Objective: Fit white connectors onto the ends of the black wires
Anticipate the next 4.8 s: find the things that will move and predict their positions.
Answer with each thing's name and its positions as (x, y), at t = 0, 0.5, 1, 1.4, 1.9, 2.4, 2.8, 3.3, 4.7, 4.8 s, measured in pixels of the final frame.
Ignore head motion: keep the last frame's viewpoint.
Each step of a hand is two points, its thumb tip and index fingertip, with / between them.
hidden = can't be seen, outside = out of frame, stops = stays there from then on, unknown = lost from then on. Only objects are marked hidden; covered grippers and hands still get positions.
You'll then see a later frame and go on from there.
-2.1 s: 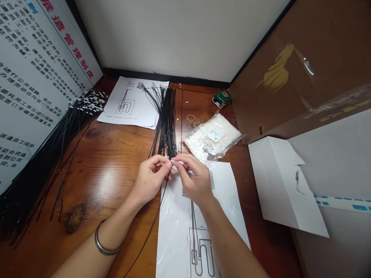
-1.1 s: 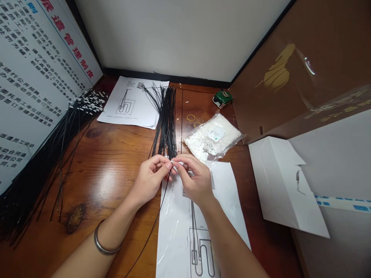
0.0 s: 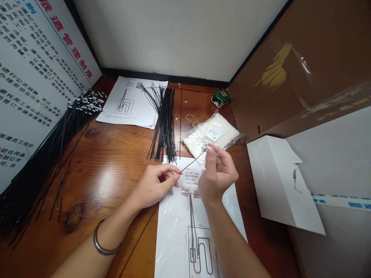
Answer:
thin black wire: hidden hidden hidden hidden hidden hidden (162, 128) (165, 132) (167, 134) (167, 136)
small white connector: hidden hidden hidden hidden (205, 148) (214, 143) (167, 162) (170, 164) stops
left hand: (180, 176)/(181, 178) (129, 142)/(128, 136) (111, 129)/(111, 118) (158, 153)/(162, 152) (160, 150)/(161, 153) (161, 152)/(161, 155) (161, 162)/(161, 166) (167, 169)/(166, 172) (170, 169)/(170, 176) (170, 169)/(171, 176)
right hand: (210, 149)/(207, 147) (212, 152)/(208, 148) (208, 150)/(207, 147) (209, 150)/(207, 145) (207, 151)/(204, 149) (213, 146)/(211, 144) (172, 165)/(164, 157) (174, 166)/(167, 165) (174, 163)/(166, 163) (175, 163)/(168, 160)

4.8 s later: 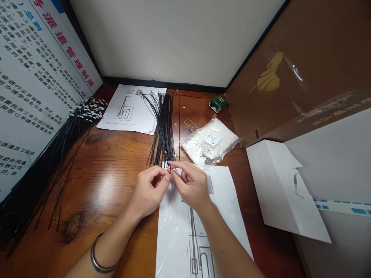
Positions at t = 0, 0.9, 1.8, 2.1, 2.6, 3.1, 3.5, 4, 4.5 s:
thin black wire: (166, 142) (166, 150) (167, 160) (167, 168) (169, 178) (171, 184) (167, 194) (167, 209) (161, 217)
left hand: (169, 176)/(170, 183) (168, 176)/(169, 187) (174, 181)/(170, 195) (174, 180)/(170, 196) (174, 182)/(171, 197) (178, 189)/(170, 206) (174, 179)/(170, 199) (177, 191)/(168, 207) (176, 194)/(162, 205)
right hand: (174, 169)/(167, 166) (174, 170)/(166, 170) (173, 172)/(165, 173) (173, 173)/(164, 174) (172, 173)/(164, 175) (173, 169)/(167, 165) (172, 172)/(165, 167) (173, 172)/(164, 171) (175, 169)/(168, 166)

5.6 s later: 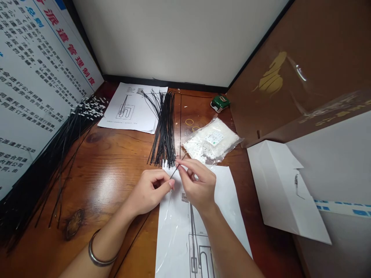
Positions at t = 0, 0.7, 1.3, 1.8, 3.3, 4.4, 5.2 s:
thin black wire: (146, 219) (136, 219) (135, 223) (135, 223) stops
small white connector: (178, 164) (176, 164) (171, 164) stops
left hand: (175, 180)/(170, 192) (167, 168)/(171, 173) (169, 166)/(168, 170) stops
right hand: (180, 166)/(173, 163) (178, 165)/(176, 162) (173, 166)/(170, 164) stops

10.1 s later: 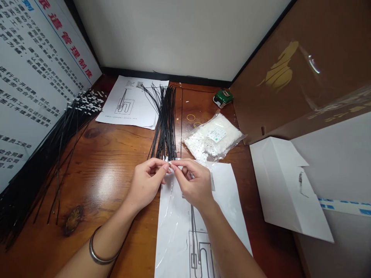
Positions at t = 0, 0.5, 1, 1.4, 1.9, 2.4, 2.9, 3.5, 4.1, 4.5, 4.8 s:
thin black wire: (132, 222) (132, 223) (132, 222) (132, 222) (132, 222) (133, 222) (132, 224) (132, 223) (132, 223) (133, 224) (148, 189)
small white connector: (170, 164) (170, 163) (169, 164) (170, 162) (172, 164) (171, 165) (170, 165) (171, 163) (172, 164) (173, 163) (202, 150)
right hand: (174, 166)/(170, 166) (175, 166)/(170, 167) (175, 166)/(168, 168) (175, 165)/(171, 165) (174, 165)/(173, 167) (173, 166)/(174, 168) (171, 167)/(172, 169) (174, 164)/(173, 164) (173, 166)/(173, 168) (175, 164)/(176, 165) (205, 149)/(203, 149)

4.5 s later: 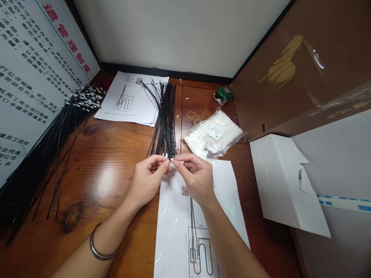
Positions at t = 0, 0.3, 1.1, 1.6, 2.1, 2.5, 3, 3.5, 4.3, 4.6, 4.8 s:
thin black wire: (132, 220) (147, 186) hidden hidden hidden hidden hidden hidden hidden hidden hidden
small white connector: (172, 160) (202, 147) hidden hidden hidden hidden hidden hidden hidden hidden hidden
thin black wire: hidden hidden hidden hidden hidden hidden (164, 123) (162, 135) (162, 142) stops
small white connector: hidden hidden hidden (206, 148) (196, 144) (192, 145) (178, 150) (166, 158) (162, 158) (165, 159) (166, 159)
right hand: (174, 161)/(175, 162) (205, 146)/(203, 146) (209, 153)/(208, 147) (208, 149)/(206, 149) (201, 148)/(196, 146) (193, 148)/(191, 146) (180, 151)/(177, 152) (168, 160)/(167, 161) (161, 160)/(162, 159) (165, 159)/(165, 160) (167, 159)/(167, 161)

